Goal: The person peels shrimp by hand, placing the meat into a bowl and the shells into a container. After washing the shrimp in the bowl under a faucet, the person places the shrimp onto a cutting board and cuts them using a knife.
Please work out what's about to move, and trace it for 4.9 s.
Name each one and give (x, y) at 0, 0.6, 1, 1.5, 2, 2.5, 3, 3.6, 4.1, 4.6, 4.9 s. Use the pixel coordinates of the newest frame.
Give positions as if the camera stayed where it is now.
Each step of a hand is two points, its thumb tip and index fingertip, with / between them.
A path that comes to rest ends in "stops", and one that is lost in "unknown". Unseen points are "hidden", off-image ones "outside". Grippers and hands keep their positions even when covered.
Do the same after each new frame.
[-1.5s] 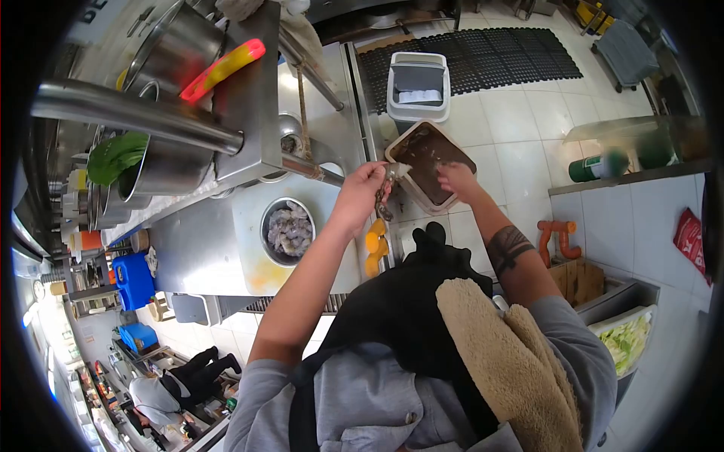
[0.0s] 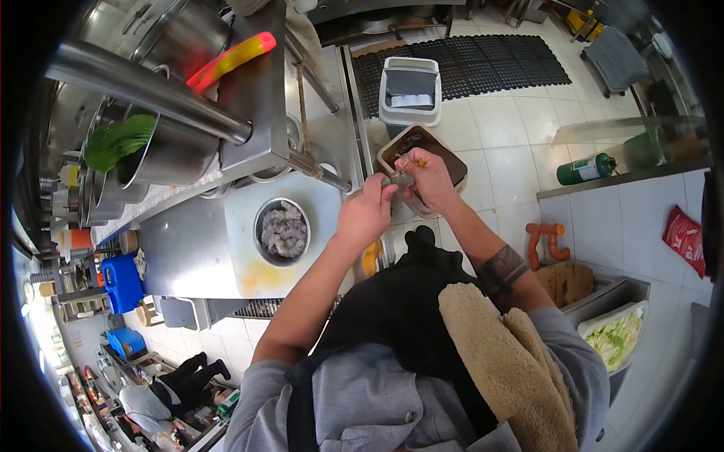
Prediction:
raw shrimp: (399, 180) (371, 187) (387, 182) (394, 184) (381, 183) (400, 171) (464, 143) (279, 233) hidden hidden hidden
raw shrimp: hidden hidden hidden hidden hidden hidden hidden hidden hidden (287, 216) (344, 202)
left hand: (392, 186)/(380, 173) (355, 183)/(367, 198) (369, 174)/(377, 195) (390, 185)/(390, 202) (370, 179)/(375, 196) (389, 163)/(392, 184) (424, 137)/(414, 139) (265, 223)/(260, 217) (275, 141)/(272, 137) (291, 223)/(285, 210) (328, 230)/(328, 203)
right hand: (400, 158)/(402, 166) (431, 153)/(432, 157) (392, 185)/(380, 171) (396, 165)/(388, 167) (410, 156)/(416, 157) (410, 165)/(404, 162) (478, 138)/(471, 134) (432, 170)/(427, 167) (413, 200)/(413, 196) (325, 232)/(326, 233) (345, 214)/(341, 216)

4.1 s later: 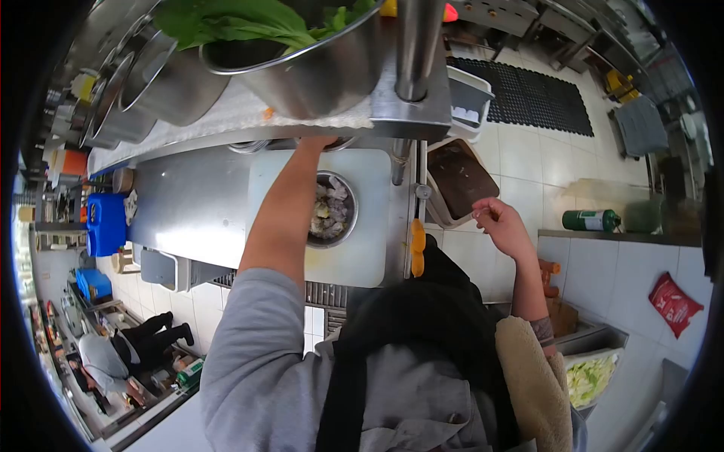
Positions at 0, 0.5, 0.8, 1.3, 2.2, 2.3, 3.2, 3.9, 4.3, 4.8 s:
raw shrimp: hidden (359, 196) (425, 197) (451, 207) (461, 181) (466, 181) (438, 181) (460, 180) stops
left hand: (340, 111)/(335, 106) (367, 203)/(360, 188) (415, 222)/(427, 194) (463, 203)/(453, 201) (474, 170)/(476, 190) (476, 172)/(477, 196) (449, 175)/(445, 186) (472, 171)/(463, 195) (471, 178)/(461, 199) (465, 169)/(464, 189)
right hand: (477, 212)/(476, 207) (407, 223)/(401, 223) (430, 209)/(420, 211) (461, 207)/(462, 220) (478, 181)/(471, 174) (478, 178)/(474, 176) (483, 164)/(483, 166) (481, 181)/(472, 176) (485, 165)/(478, 167) (486, 174)/(477, 169)

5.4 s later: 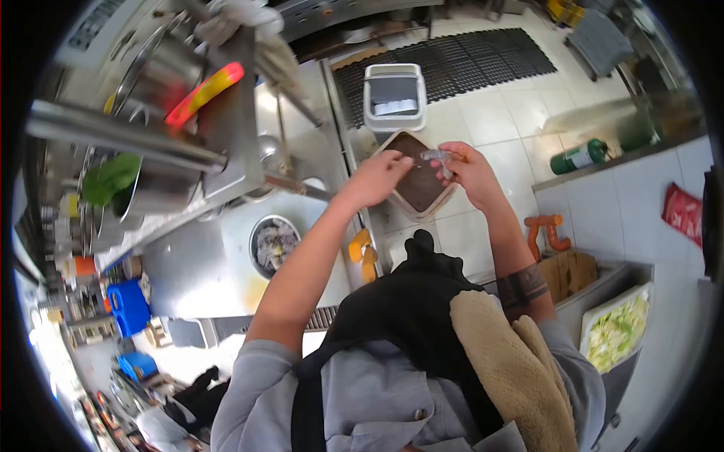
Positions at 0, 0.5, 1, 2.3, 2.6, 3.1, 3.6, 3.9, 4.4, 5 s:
steel bowl of peeled shrimp: (274, 245) (274, 245) (274, 250) (505, 425) (536, 435) (549, 445) (551, 444) (553, 443) (563, 438) (573, 433)
raw shrimp: (437, 158) (258, 249) hidden hidden hidden hidden hidden hidden hidden hidden
left hand: (403, 154)/(394, 160) (268, 260)/(270, 255) (255, 271)/(257, 275) (503, 433)/(504, 433) (538, 434)/(537, 434) (548, 447)/(547, 447) (547, 445)/(546, 445) (550, 443)/(549, 443) (579, 443)/(585, 440) (578, 430)/(578, 427)
right hand: (447, 153)/(438, 147) (330, 224)/(323, 215) (316, 304)/(315, 295) outside outside (583, 421)/(584, 418) (592, 434)/(589, 434) (591, 435)/(588, 432) (572, 444)/(572, 440) (585, 439)/(585, 436)

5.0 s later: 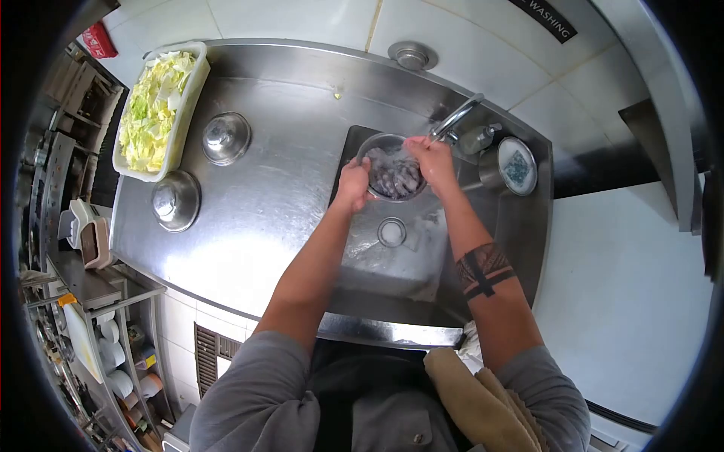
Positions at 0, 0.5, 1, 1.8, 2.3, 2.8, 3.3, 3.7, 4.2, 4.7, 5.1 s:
steel bowl of peeled shrimp: (393, 168) (404, 181) (403, 154) (397, 161) (404, 161) (407, 166) (395, 162) (402, 164) stops
left hand: (373, 157)/(378, 155) (416, 152)/(410, 136) (397, 133)/(397, 128) (378, 141)/(387, 143) (383, 142)/(392, 142) (444, 178)/(441, 143) (380, 143)/(390, 140) (384, 144)/(394, 143) (381, 147)/(389, 146) stops
right hand: (409, 138)/(407, 139) (407, 148)/(403, 142) (400, 140)/(408, 126) (394, 167)/(396, 132) (399, 160)/(411, 134) (419, 152)/(408, 140) (396, 160)/(401, 137) (401, 172)/(400, 138) (401, 173)/(403, 142) (403, 168)/(402, 141) (401, 176)/(403, 149)

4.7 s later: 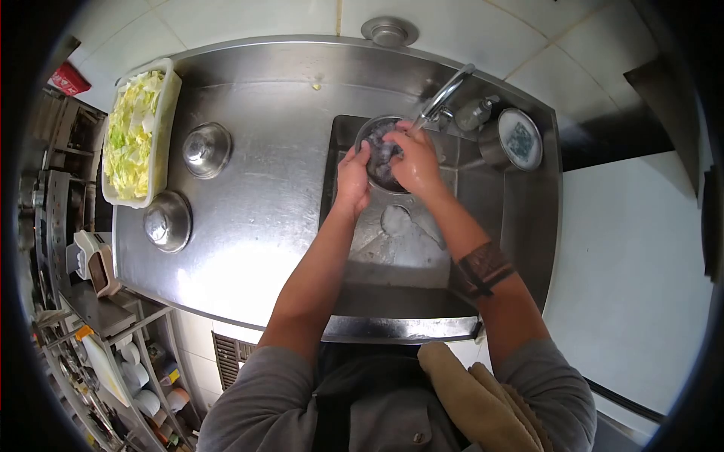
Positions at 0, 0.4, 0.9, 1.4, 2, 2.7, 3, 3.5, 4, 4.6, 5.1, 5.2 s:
steel bowl of peeled shrimp: (389, 155) (391, 158) (400, 155) (393, 157) (394, 148) (398, 156) (397, 155) (387, 151) (394, 149) (401, 148) (408, 141) (410, 138)
left hand: (365, 138)/(377, 135) (370, 142)/(380, 139) (393, 125)/(386, 122) (444, 163)/(428, 126) (368, 119)/(383, 117) (372, 130)/(386, 127) (371, 130)/(383, 127) (358, 134)/(374, 127) (389, 129)/(391, 122) (393, 132)/(389, 119) (383, 138)/(385, 127) (379, 134)/(382, 124)
right hand: (394, 156)/(389, 127) (394, 165)/(392, 135) (386, 150)/(400, 125) (409, 142)/(394, 134) (398, 147)/(401, 122) (399, 162)/(399, 133) (395, 164)/(393, 132) (398, 148)/(403, 119) (382, 148)/(398, 124) (392, 136)/(393, 122) (385, 116)/(385, 132) (389, 126)/(390, 143)

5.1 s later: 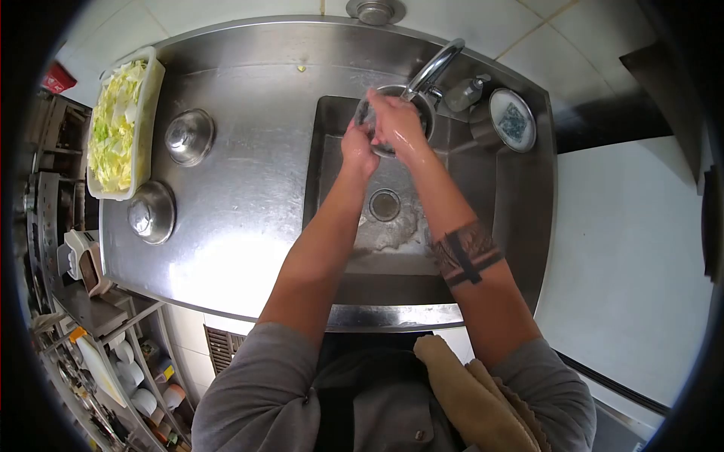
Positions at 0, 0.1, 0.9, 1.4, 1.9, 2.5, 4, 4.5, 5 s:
steel bowl of peeled shrimp: (396, 120) (398, 117) (282, 138) (282, 138) (282, 138) (292, 157) (327, 267) (285, 281) (164, 340)
left hand: (369, 117)/(372, 106) (365, 113)/(368, 103) (359, 155)/(356, 147) (390, 110)/(405, 111) (360, 154)/(355, 149) (290, 182)/(287, 177) (354, 290)/(345, 256) (295, 304)/(287, 281) (172, 346)/(167, 333)
right hand: (370, 92)/(371, 109) (374, 102)/(376, 120) (381, 89)/(370, 93) (379, 96)/(375, 90) (433, 104)/(435, 101) (429, 124)/(425, 124) (302, 259)/(311, 229) (275, 278)/(283, 250) (163, 355)/(145, 344)

